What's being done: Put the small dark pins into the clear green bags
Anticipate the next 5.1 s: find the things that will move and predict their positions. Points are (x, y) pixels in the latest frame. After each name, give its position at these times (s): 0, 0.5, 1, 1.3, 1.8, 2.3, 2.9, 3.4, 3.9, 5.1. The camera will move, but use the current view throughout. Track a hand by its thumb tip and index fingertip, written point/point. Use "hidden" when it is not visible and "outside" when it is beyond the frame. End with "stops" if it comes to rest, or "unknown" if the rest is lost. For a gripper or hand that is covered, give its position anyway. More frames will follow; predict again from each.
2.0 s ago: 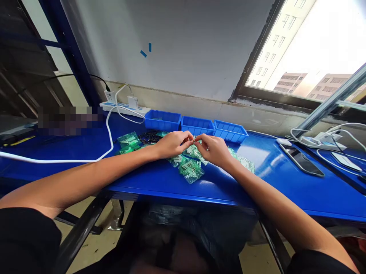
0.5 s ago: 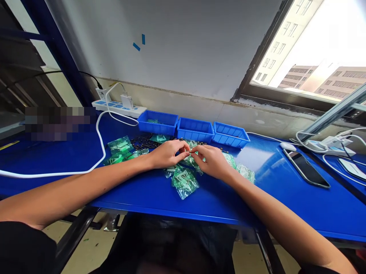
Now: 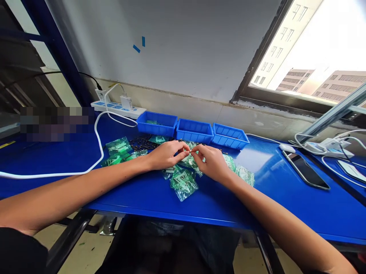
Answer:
right hand: (192, 153)/(191, 153) (192, 151)/(191, 150) (193, 154)/(190, 153) (194, 154)/(189, 154) (193, 157)/(191, 157) (189, 158)/(191, 159) (187, 158)/(189, 160) (192, 157)/(192, 158) stops

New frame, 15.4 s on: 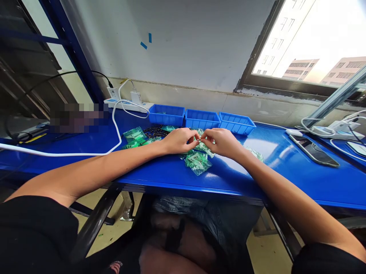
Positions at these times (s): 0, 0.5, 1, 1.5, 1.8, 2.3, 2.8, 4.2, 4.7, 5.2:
small dark pin: (200, 140) (200, 140) (201, 139) (200, 140) (201, 141) (200, 138) (228, 123) hidden hidden hidden
clear green bag: (184, 157) (184, 157) (184, 157) (184, 157) (184, 157) (184, 157) (184, 157) (194, 138) (195, 134) (200, 130)
left hand: (197, 143)/(198, 142) (197, 144)/(197, 142) (197, 142)/(198, 141) (197, 142)/(198, 141) (198, 143)/(198, 142) (198, 141)/(197, 140) (192, 133)/(193, 130) (188, 135)/(189, 137) (193, 122)/(192, 126) (193, 129)/(196, 124)
right hand: (203, 141)/(201, 142) (205, 142)/(202, 142) (203, 141)/(202, 143) (203, 141)/(205, 147) (203, 142)/(205, 147) (203, 139)/(200, 140) (229, 124)/(226, 125) (201, 143)/(198, 139) (198, 137)/(197, 142) (200, 128)/(202, 130)

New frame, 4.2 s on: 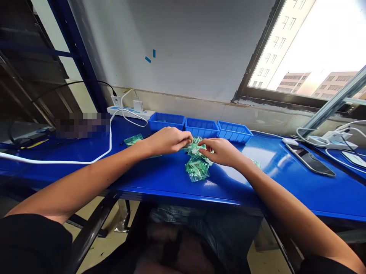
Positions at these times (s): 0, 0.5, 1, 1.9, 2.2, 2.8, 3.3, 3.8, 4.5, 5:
clear green bag: (193, 146) (194, 142) (199, 138) (201, 136) (202, 134) (202, 133) (202, 133) (203, 131) (205, 131) (197, 144)
left hand: (188, 143)/(188, 145) (192, 131)/(192, 135) (192, 137)/(195, 132) (191, 141)/(193, 141) (193, 142)/(193, 143) (195, 145)/(194, 144) (195, 143)/(192, 143) (196, 142)/(194, 143) (195, 139)/(194, 143) (196, 137)/(193, 138)
right hand: (200, 150)/(197, 147) (197, 145)/(196, 150) (199, 136)/(201, 139) (202, 135)/(208, 138) (202, 133)/(207, 137) (202, 133)/(208, 137) (203, 133)/(208, 136) (205, 132)/(207, 135) (206, 132)/(209, 133) (208, 147)/(196, 149)

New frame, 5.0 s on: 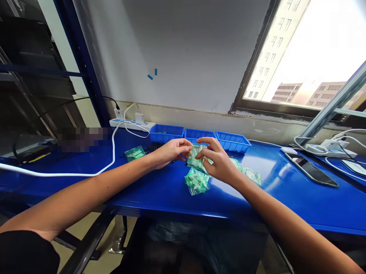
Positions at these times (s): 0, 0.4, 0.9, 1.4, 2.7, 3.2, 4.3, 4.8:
clear green bag: (196, 155) (169, 127) hidden hidden hidden hidden hidden hidden
left hand: (195, 149)/(193, 149) (166, 127)/(161, 124) (181, 143)/(182, 138) (191, 168)/(196, 162) (184, 163)/(184, 165) (183, 163)/(182, 166) stops
right hand: (207, 158)/(196, 160) (200, 152)/(194, 150) (204, 150)/(200, 150) (199, 166)/(197, 155) (213, 157)/(209, 152) (214, 158)/(205, 148) (235, 149)/(225, 145) (222, 148)/(217, 151)

